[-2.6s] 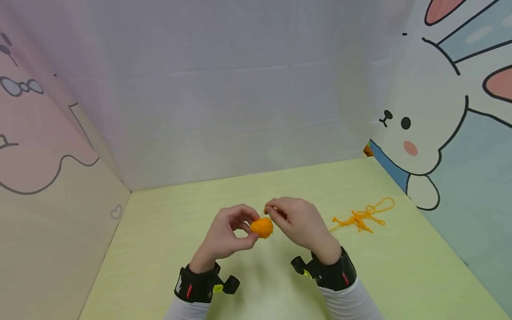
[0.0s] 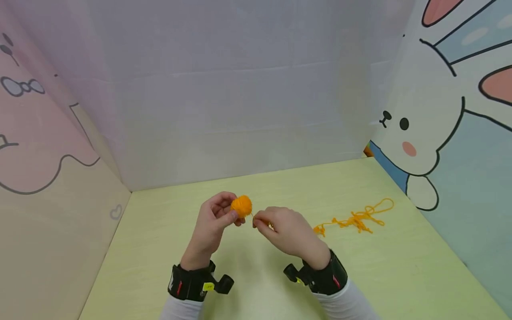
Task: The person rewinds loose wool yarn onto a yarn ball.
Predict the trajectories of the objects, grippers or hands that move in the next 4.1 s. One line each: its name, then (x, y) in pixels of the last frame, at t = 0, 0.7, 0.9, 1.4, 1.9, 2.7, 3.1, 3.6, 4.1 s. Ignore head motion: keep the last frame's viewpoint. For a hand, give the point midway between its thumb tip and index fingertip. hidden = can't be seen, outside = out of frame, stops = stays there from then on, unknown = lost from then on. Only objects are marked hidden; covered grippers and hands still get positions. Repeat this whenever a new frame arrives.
orange yarn ball: (242, 206) (237, 198) (243, 207) (254, 223) (257, 232) (240, 207) (240, 204) (253, 226) (254, 224)
left hand: (239, 208) (235, 201) (241, 209) (251, 224) (254, 232) (237, 209) (237, 205) (250, 226) (250, 225)
right hand: (254, 225) (259, 228) (261, 222) (264, 211) (265, 208) (251, 231) (249, 233) (260, 215) (258, 216)

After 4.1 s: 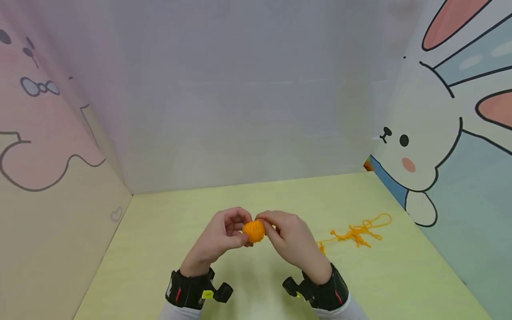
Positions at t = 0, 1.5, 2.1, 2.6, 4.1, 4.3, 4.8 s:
orange yarn ball: (254, 231) (249, 207) (254, 214) (263, 227) (261, 224) (260, 223) (240, 201)
loose orange yarn: (356, 233) (352, 233) (354, 232) (356, 232) (350, 233) (350, 234) (346, 235)
left hand: (250, 232) (249, 205) (255, 213) (264, 226) (262, 223) (261, 221) (239, 203)
right hand: (258, 223) (251, 233) (259, 226) (265, 215) (264, 215) (263, 214) (248, 234)

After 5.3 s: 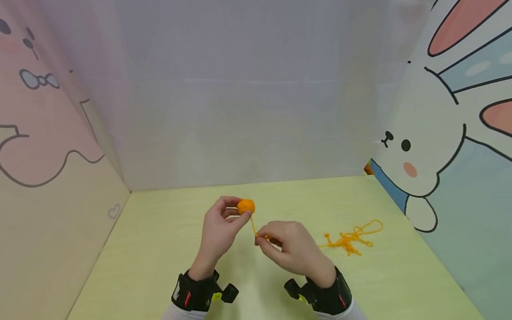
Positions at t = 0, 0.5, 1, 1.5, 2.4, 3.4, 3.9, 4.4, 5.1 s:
orange yarn ball: (246, 207) (262, 224) (265, 231) (248, 208) (266, 234) (246, 206) (267, 231) (262, 225) (253, 207)
left hand: (247, 208) (264, 224) (263, 232) (245, 210) (264, 237) (245, 208) (266, 233) (257, 226) (251, 209)
right hand: (256, 240) (272, 218) (264, 220) (251, 240) (266, 221) (253, 243) (268, 222) (264, 224) (260, 242)

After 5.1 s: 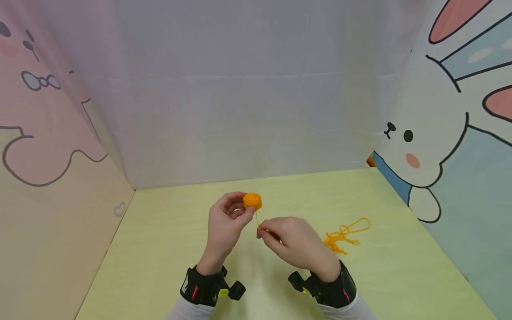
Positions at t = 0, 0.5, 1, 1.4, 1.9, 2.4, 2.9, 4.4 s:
orange yarn ball: (252, 202) (271, 218) (269, 221) (255, 205) (264, 212) (262, 219) (263, 230) (264, 222)
left hand: (250, 203) (269, 219) (265, 222) (252, 206) (265, 213) (265, 221) (262, 231) (264, 221)
right hand: (259, 235) (272, 215) (272, 211) (260, 233) (263, 227) (266, 227) (270, 214) (272, 213)

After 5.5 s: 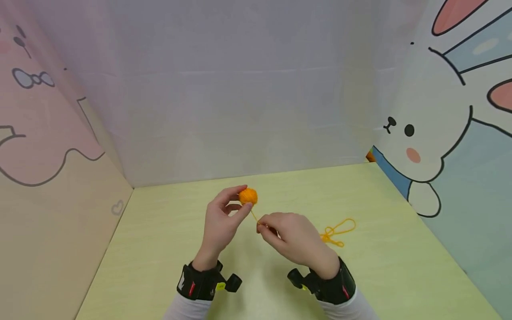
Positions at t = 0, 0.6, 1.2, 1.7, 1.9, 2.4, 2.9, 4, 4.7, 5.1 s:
orange yarn ball: (248, 197) (266, 224) (253, 200) (254, 200) (262, 209) (268, 225) (251, 198) (268, 220) (257, 203) (268, 226)
loose orange yarn: (333, 234) (326, 241) (327, 237) (328, 236) (332, 234) (325, 241) (329, 235) (305, 253) (295, 255) (308, 253)
left hand: (249, 197) (266, 223) (251, 200) (253, 201) (261, 211) (265, 226) (251, 199) (266, 219) (256, 204) (268, 227)
right hand: (258, 230) (270, 212) (259, 223) (261, 227) (269, 216) (269, 213) (261, 230) (272, 216) (270, 233) (280, 214)

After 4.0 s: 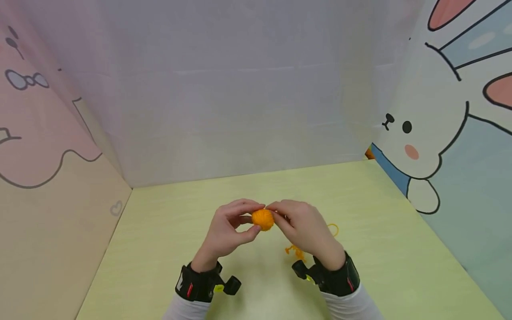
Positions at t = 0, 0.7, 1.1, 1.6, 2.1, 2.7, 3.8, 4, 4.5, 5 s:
orange yarn ball: (262, 220) (252, 203) (263, 226) (254, 222) (241, 198) (263, 225) (241, 196) (246, 202) (266, 224) (261, 222)
loose orange yarn: (300, 252) (289, 254) (302, 252) (298, 255) (269, 239) (304, 254) (279, 259) (283, 259) (284, 258) (280, 263)
left hand: (261, 218) (252, 204) (262, 226) (252, 220) (239, 198) (263, 226) (241, 197) (248, 202) (264, 226) (257, 222)
right hand: (267, 215) (265, 232) (274, 213) (265, 223) (263, 244) (278, 218) (258, 240) (261, 231) (270, 215) (265, 228)

